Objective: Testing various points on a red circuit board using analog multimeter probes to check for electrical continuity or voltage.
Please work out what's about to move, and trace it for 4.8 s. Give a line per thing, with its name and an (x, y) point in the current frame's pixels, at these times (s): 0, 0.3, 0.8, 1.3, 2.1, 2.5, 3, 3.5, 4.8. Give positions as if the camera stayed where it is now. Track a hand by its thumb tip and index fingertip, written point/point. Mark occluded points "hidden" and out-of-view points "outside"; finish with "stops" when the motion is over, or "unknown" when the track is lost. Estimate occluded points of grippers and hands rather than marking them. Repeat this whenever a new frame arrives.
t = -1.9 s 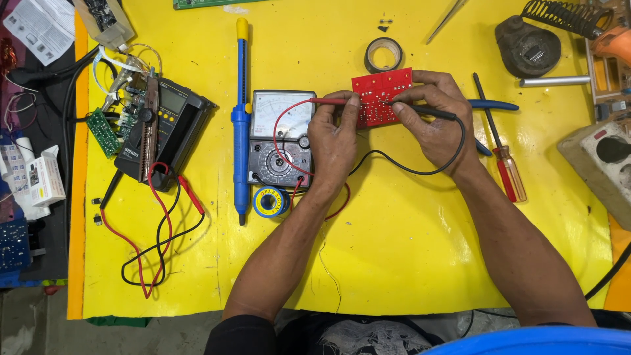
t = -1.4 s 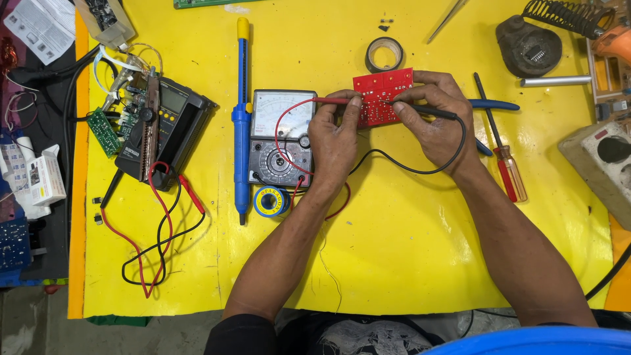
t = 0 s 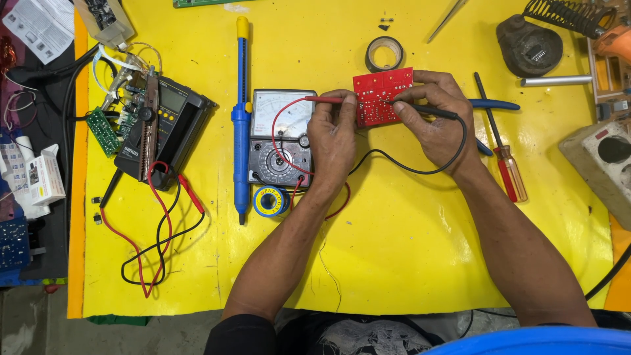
red multimeter probe: (329, 100) (334, 100) (335, 99) (335, 99) (333, 102) (333, 102) (339, 102) (345, 103) (345, 104)
left hand: (352, 99)/(358, 93) (355, 99)/(359, 93) (353, 98)/(359, 91) (354, 98)/(358, 91) (355, 103)/(360, 97) (355, 103)/(360, 97) (363, 99)/(366, 91) (368, 101)/(367, 91) (367, 103)/(368, 95)

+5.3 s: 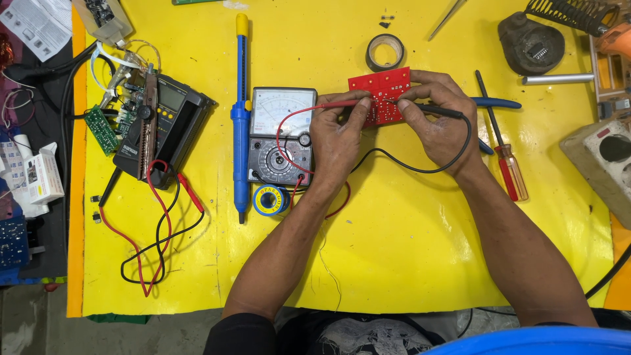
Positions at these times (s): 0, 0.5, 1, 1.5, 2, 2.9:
black multimeter probe: (436, 109) (436, 109) (436, 109) (436, 109) (436, 110) (450, 104)

